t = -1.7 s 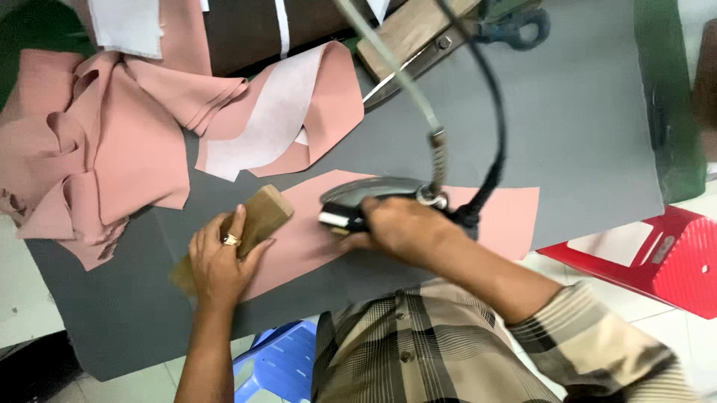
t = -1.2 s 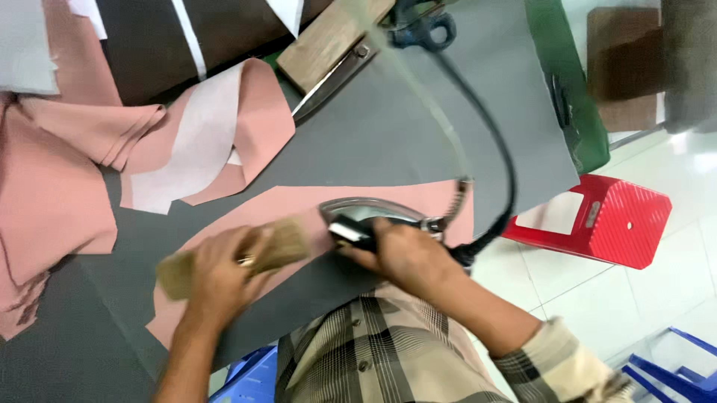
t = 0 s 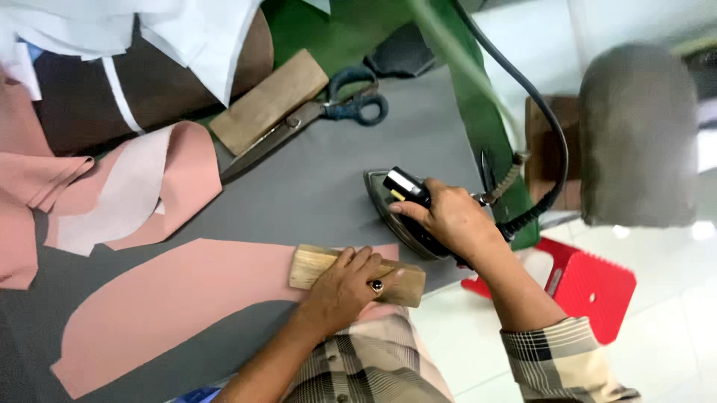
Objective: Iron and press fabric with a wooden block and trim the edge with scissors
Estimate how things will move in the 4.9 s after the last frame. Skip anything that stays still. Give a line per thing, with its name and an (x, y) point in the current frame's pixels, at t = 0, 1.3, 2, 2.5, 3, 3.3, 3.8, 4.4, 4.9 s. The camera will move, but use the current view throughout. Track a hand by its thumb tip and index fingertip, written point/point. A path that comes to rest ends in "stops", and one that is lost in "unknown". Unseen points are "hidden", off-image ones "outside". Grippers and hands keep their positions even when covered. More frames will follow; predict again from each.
steam iron: (420, 215) hidden (410, 119) stops
wooden block: (356, 276) (252, 272) (9, 359) outside stops
curved white interfacing strip: (213, 39) (213, 39) (213, 39) (213, 39) (209, 23) (110, 26) (246, 270) (192, 351) (194, 306)
left hand: (399, 306)/(404, 267) (284, 287)/(277, 252) (38, 341)/outside (33, 298)/outside (149, 149)/(153, 131) outside (111, 292)/(118, 277) (89, 377)/(88, 369) (224, 308)/(223, 297)

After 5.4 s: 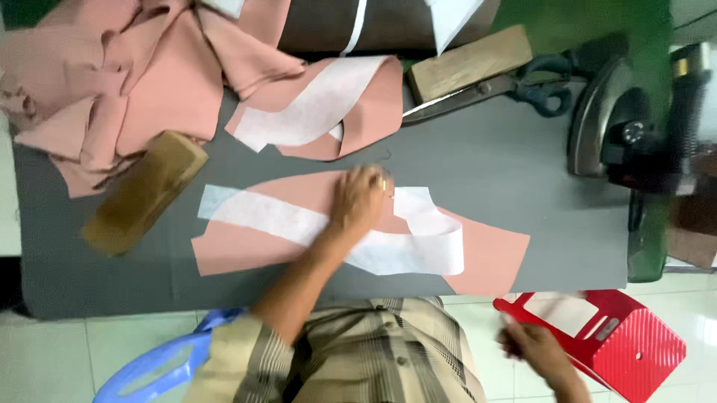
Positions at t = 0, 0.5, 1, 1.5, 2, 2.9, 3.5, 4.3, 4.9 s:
curved white interfacing strip: (364, 244) (359, 244) (350, 242) (385, 185) (320, 199) (333, 197) (333, 197) (328, 194) (367, 201)
left hand: (380, 188)/(387, 185) (286, 171)/(278, 177) (358, 279)/(343, 273) (401, 183)/(386, 176) (214, 187)/(199, 176) (218, 236)/(183, 220) (326, 242)/(301, 206) (377, 234)/(364, 193) (382, 232)/(370, 192)
right hand: (503, 310)/(503, 339) (417, 247)/(419, 238) (419, 249)/(424, 248) (368, 251)/(384, 219) (415, 236)/(412, 247) (404, 200)/(414, 203) (394, 199)/(413, 200) (392, 196)/(411, 195) (520, 250)/(527, 259)

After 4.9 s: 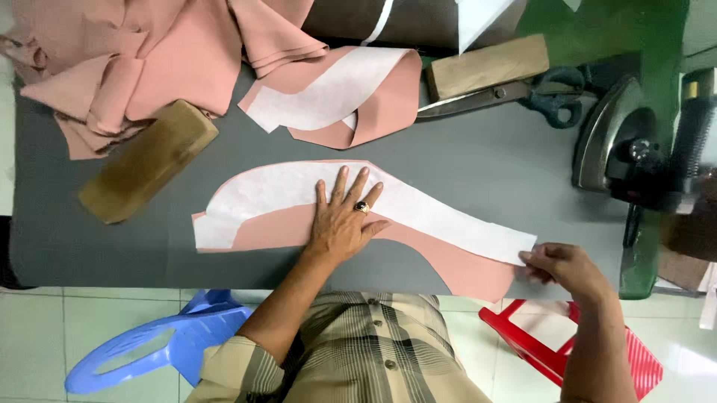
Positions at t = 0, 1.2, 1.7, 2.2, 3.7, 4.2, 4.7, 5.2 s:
curved white interfacing strip: (375, 193) (351, 181) (354, 181) (366, 191) (373, 192) (367, 189) (371, 189) (374, 191)
left hand: (389, 224)/(381, 184) (283, 232)/(245, 203) (289, 232)/(254, 201) (299, 224)/(269, 191) (368, 224)/(361, 181) (365, 223)/(355, 178) (392, 240)/(396, 198) (393, 246)/(401, 203)
right hand: (521, 256)/(527, 265) (303, 235)/(310, 185) (301, 236)/(309, 185) (302, 233)/(320, 182) (432, 254)/(485, 242) (432, 254)/(482, 240) (427, 253)/(477, 236) (450, 254)/(503, 244)

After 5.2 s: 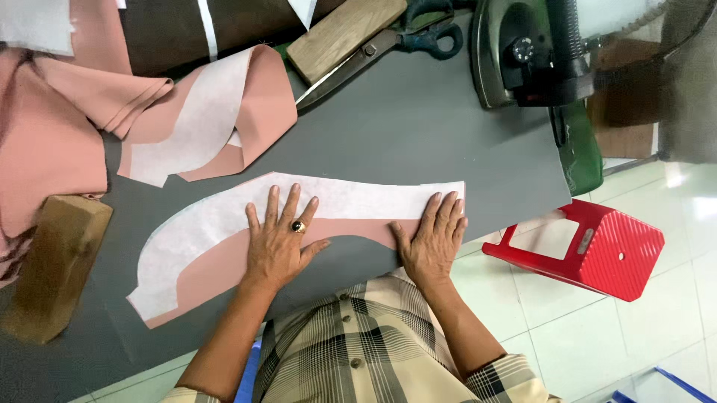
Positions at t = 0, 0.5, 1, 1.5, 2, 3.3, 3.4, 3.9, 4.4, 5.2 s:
steam iron: (521, 54) (521, 54) (521, 54) (521, 54) (521, 54) (442, 207) (439, 207) (399, 203) (356, 201) (307, 194)
left hand: (329, 243)/(318, 199) (331, 242)/(317, 198) (317, 235)/(293, 195) (312, 234)/(285, 194) (319, 239)/(291, 195) (369, 233)/(344, 195) (363, 231)/(335, 195) (324, 230)/(288, 195) (305, 230)/(264, 197) (272, 235)/(225, 209)
right hand: (391, 225)/(437, 195) (393, 225)/(438, 197) (392, 229)/(436, 197) (390, 230)/(432, 197) (444, 173)/(499, 143) (439, 235)/(450, 211) (433, 232)/(445, 210) (379, 228)/(400, 209) (322, 221)/(349, 204) (255, 216)/(292, 197)

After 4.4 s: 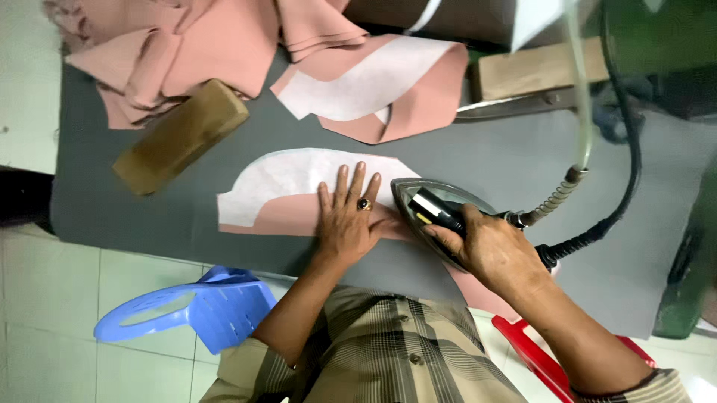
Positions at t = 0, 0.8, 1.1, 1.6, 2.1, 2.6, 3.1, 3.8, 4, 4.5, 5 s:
steam iron: (451, 222) (409, 192) (403, 189) (406, 189) (419, 210) (434, 238) (444, 226) (477, 248) (499, 262) (548, 284) (549, 286)
left hand: (396, 223)/(380, 175) (369, 212)/(344, 168) (368, 213)/(344, 169) (371, 208)/(350, 167) (370, 201)/(360, 164) (391, 216)/(385, 173) (403, 221)/(401, 181) (425, 238)/(427, 196) stops
right hand: (437, 230)/(463, 227) (388, 195)/(421, 193) (379, 188)/(414, 191) (384, 184)/(413, 188) (392, 220)/(424, 224) (411, 258)/(441, 260) (428, 229)/(456, 237) (481, 241)/(500, 258) (509, 254)/(524, 271) (570, 278)/(579, 297) (563, 296)/(582, 301)

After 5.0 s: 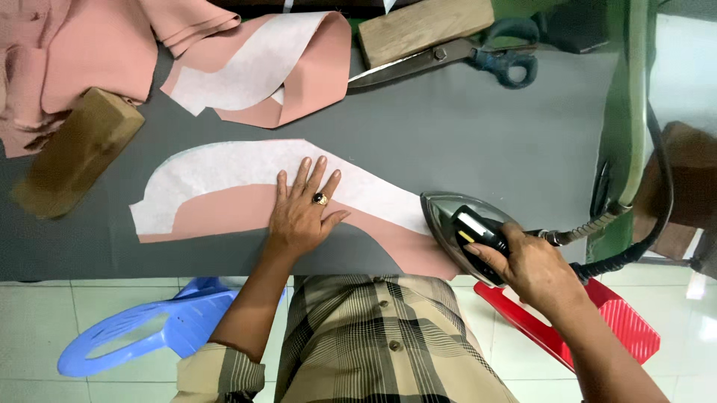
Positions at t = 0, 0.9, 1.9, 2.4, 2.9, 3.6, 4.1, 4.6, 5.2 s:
steam iron: (476, 237) (341, 203) (242, 173) (217, 176) (205, 177) (196, 180) (151, 195) (116, 214) (89, 223)
left hand: (349, 214)/(340, 172) (299, 197)/(275, 163) (246, 202)/(215, 165) (246, 203)/(211, 168) (233, 217)/(191, 186) (214, 220)/(169, 193) (198, 231)/(151, 210) (179, 251)/(135, 246) (170, 255)/(133, 253)
right hand: (477, 242)/(501, 245) (326, 210)/(366, 204) (223, 181)/(273, 170) (194, 181)/(246, 169) (187, 187)/(237, 173) (176, 190)/(217, 169) (132, 217)/(169, 190) (96, 246)/(132, 215) (56, 263)/(96, 227)

